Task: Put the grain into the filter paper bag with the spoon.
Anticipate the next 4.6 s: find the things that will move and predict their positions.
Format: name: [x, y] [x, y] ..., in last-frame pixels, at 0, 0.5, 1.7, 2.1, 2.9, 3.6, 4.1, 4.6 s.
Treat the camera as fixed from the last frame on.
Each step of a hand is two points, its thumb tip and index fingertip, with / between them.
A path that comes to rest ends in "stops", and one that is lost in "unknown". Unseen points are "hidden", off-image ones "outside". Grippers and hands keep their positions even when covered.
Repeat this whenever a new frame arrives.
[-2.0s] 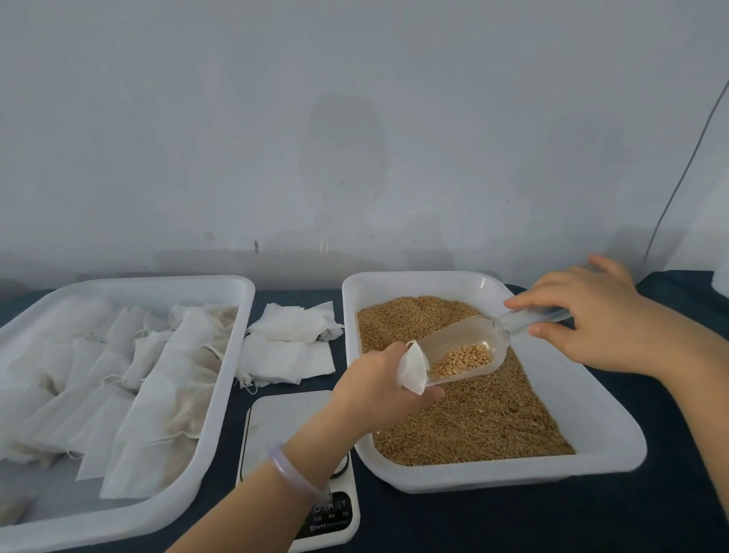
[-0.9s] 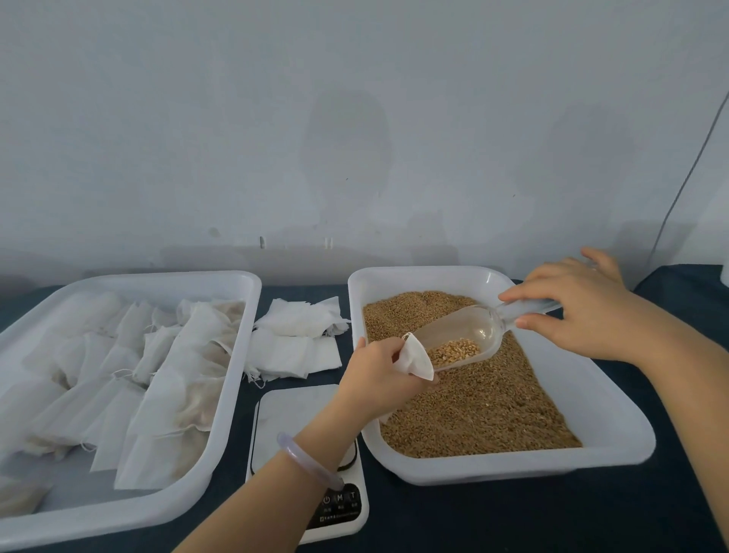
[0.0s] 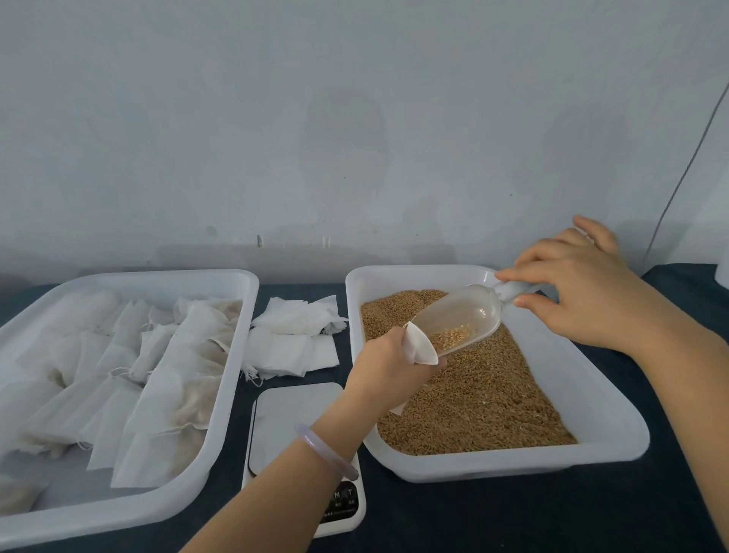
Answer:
clear plastic scoop: [467, 316] [468, 305] [472, 325] [477, 321] [450, 319] [472, 343] [455, 397] [455, 397]
white filter paper bag: [417, 349] [418, 345] [400, 342] [401, 345] [401, 363] [395, 365] [411, 365] [388, 350]
left hand: [446, 356]/[413, 345] [435, 352]/[415, 330] [408, 345]/[397, 324] [408, 348]/[391, 316] [427, 366]/[399, 344] [414, 346]/[392, 363] [426, 324]/[443, 329] [410, 329]/[400, 299]
right hand: [516, 297]/[497, 276] [525, 292]/[508, 272] [502, 323]/[504, 312] [521, 319]/[517, 304] [496, 302]/[481, 284] [502, 337]/[496, 321] [434, 370]/[421, 337] [378, 348]/[373, 340]

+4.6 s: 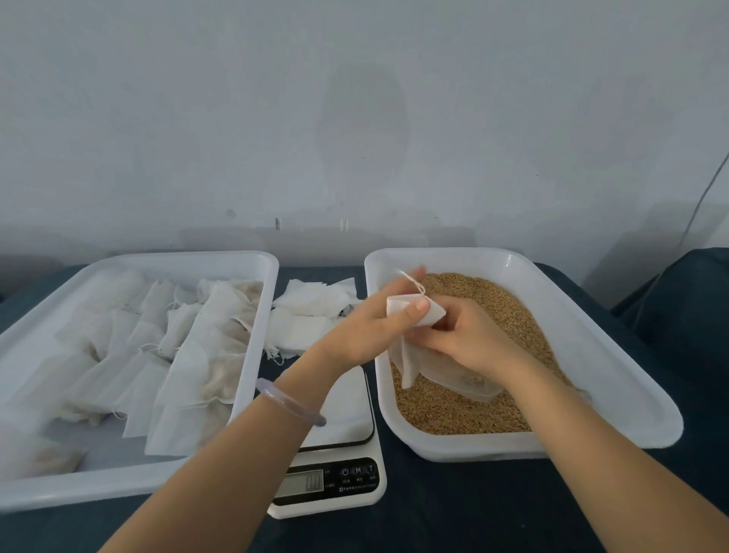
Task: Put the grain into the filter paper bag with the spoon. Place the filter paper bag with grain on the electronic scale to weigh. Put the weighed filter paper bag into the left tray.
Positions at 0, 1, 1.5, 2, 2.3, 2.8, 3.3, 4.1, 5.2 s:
clear plastic scoop: [476, 384] [476, 384] [476, 384] [476, 384] [476, 384] [476, 384] [476, 384] [476, 384] [495, 315]
white filter paper bag: [410, 331] [320, 378] [321, 385] [318, 377] [317, 377] [318, 378] [317, 380] [331, 373] [316, 325]
left hand: [433, 309]/[422, 279] [313, 371]/[296, 378] [310, 371]/[296, 379] [314, 378]/[324, 336] [313, 372]/[324, 337] [309, 371]/[324, 341] [314, 361]/[292, 374] [335, 407]/[361, 388] [333, 361]/[337, 343]
right hand: [399, 328]/[395, 321] [317, 378]/[345, 378] [304, 395]/[345, 384] [305, 391]/[309, 339] [304, 389]/[308, 341] [306, 390]/[311, 345] [306, 383]/[317, 369] [327, 359]/[327, 344] [524, 312]/[514, 311]

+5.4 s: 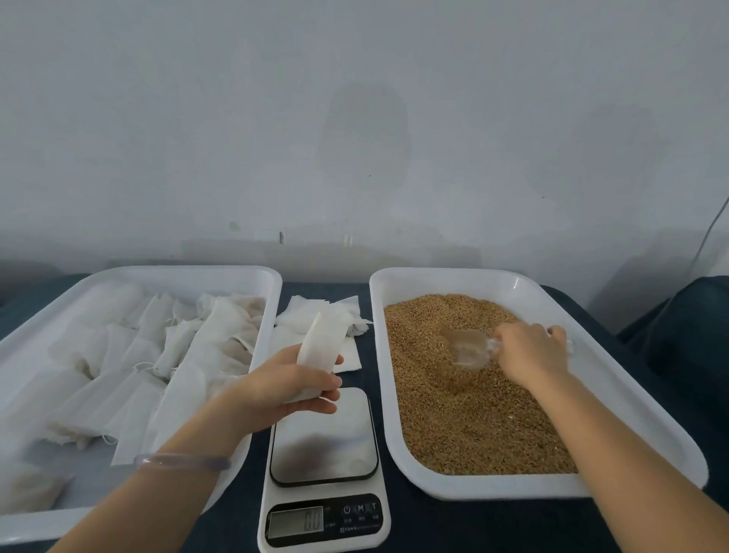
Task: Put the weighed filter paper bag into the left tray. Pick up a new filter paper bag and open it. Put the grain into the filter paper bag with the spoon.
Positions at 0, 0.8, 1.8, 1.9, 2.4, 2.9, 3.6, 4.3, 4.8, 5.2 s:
clear plastic scoop: [478, 348] [500, 366] [506, 346] [503, 346] [501, 317] [508, 309] [505, 356] [475, 408] stops
white filter paper bag: [321, 348] [324, 356] [417, 351] [421, 355] [434, 353] [445, 357] [431, 354] [315, 360] [318, 406] [320, 410]
left hand: [338, 387]/[343, 367] [344, 394]/[345, 374] [419, 382]/[414, 356] [424, 386]/[416, 359] [453, 381]/[431, 350] [473, 378]/[450, 345] [445, 343]/[451, 349] [332, 338]/[339, 381] [314, 403]/[291, 396] [313, 396]/[300, 400]
right hand: [500, 343]/[494, 348] [533, 355]/[529, 355] [552, 335]/[539, 326] [551, 329]/[535, 320] [545, 285]/[529, 273] [559, 271]/[540, 253] [532, 352]/[531, 336] [300, 391]/[312, 381] [307, 419]/[329, 414] [323, 404]/[327, 406]

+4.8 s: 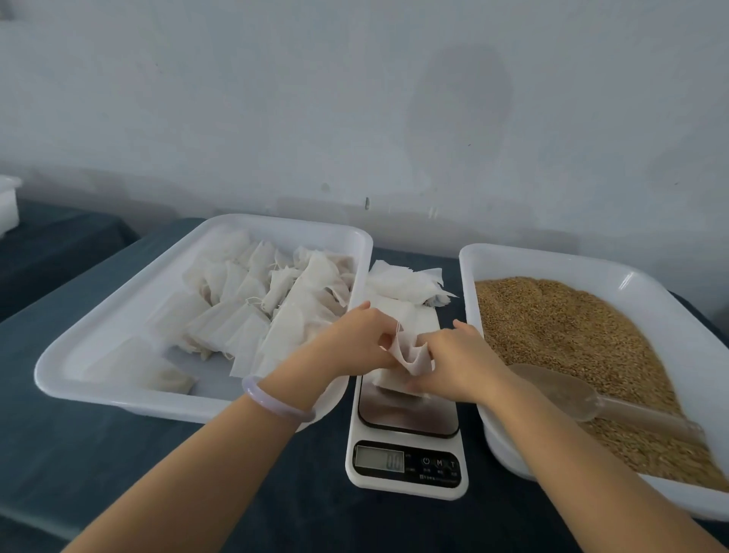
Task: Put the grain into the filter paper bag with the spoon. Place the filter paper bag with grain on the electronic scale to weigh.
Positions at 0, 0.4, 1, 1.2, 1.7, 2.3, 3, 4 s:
white filter paper bag: [407, 363] [408, 366] [407, 373] [405, 366] [406, 368] [407, 365] [266, 322] hidden
left hand: [402, 358]/[381, 348] [402, 352]/[388, 354] [400, 355]/[392, 357] [399, 350]/[392, 347] [398, 343]/[391, 345] [405, 356]/[396, 344] [260, 326]/[260, 320] [268, 267]/[266, 263]
right hand: [396, 371]/[418, 371] [412, 362]/[413, 365] [409, 361]/[419, 360] [404, 363]/[414, 345] [401, 366]/[406, 338] [416, 352]/[411, 351] [290, 329]/[286, 283] [302, 318]/[293, 299]

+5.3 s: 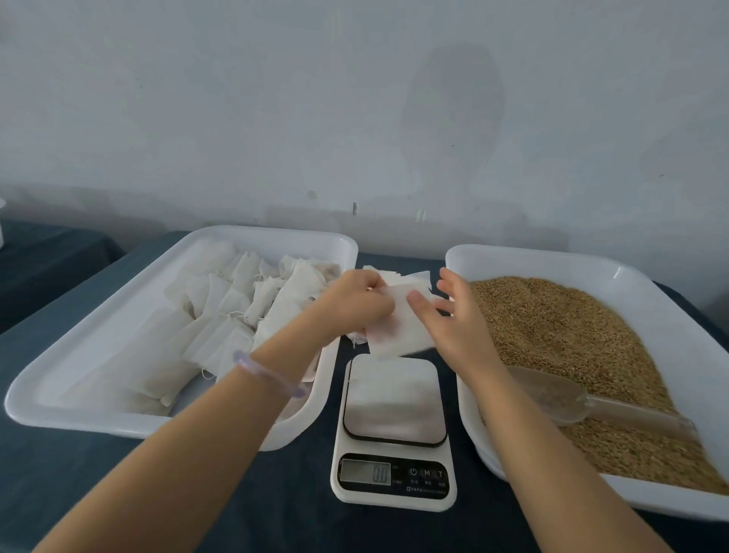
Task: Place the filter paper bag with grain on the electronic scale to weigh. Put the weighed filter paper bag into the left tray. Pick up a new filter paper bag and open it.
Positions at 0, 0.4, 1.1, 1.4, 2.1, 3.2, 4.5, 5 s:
clear plastic scoop: [560, 400] [560, 400] [560, 400] [560, 400] [560, 400] [560, 400] [554, 400] [566, 355]
white filter paper bag: [399, 323] [398, 332] [383, 346] [390, 344] [393, 366] [377, 376] [393, 369] [390, 364]
left hand: [378, 302]/[387, 306] [410, 355]/[397, 261] [398, 332]/[375, 340] [410, 339]/[395, 341] [410, 368]/[385, 360] [412, 391]/[430, 371] [416, 396]/[426, 374] [425, 372]/[418, 363]
right hand: [409, 294]/[430, 273] [417, 322]/[428, 299] [390, 351]/[397, 333] [408, 333]/[418, 337] [412, 338]/[411, 356] [402, 365]/[423, 394] [593, 427]/[580, 398] [595, 362]/[604, 369]

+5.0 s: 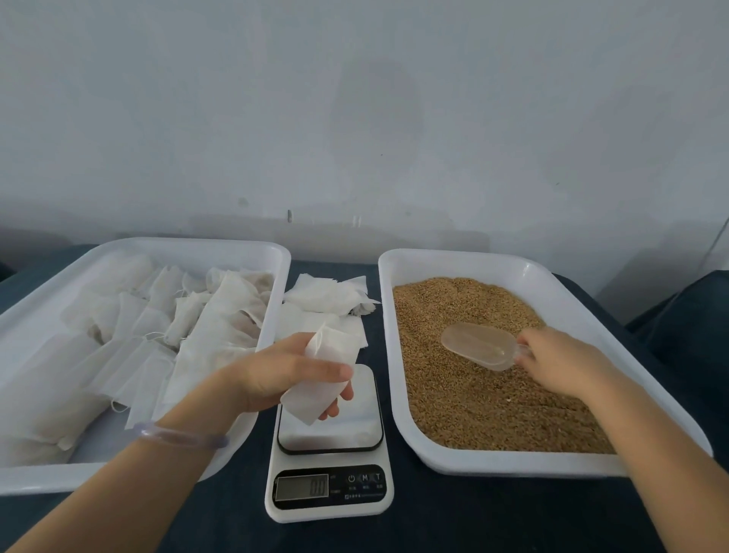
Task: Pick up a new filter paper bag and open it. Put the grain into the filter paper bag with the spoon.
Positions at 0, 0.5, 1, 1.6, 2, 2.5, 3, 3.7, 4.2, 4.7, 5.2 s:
clear plastic scoop: [486, 347] [460, 333] [489, 322] [513, 330] [515, 303] [514, 307] [523, 342] [499, 323] [516, 320] stops
white filter paper bag: [320, 373] [325, 372] [389, 328] [444, 343] [454, 329] [458, 344] [439, 335] [440, 341] [446, 347] stops
left hand: [353, 378]/[350, 369] [356, 386]/[351, 372] [414, 354]/[390, 325] [466, 365]/[440, 332] [480, 350]/[449, 315] [475, 364]/[452, 337] [458, 338]/[441, 330] [460, 356]/[439, 333] [458, 361]/[439, 335] [457, 363]/[440, 330] [455, 364]/[440, 336]
right hand: [511, 350]/[518, 356] [486, 330]/[486, 337] [532, 334]/[516, 316] [555, 306]/[534, 302] [553, 270]/[531, 260] [558, 272]/[536, 257] [553, 321]/[546, 309] [536, 328]/[525, 313] [556, 300]/[545, 287] [553, 296]/[539, 278] [556, 298]/[543, 281]

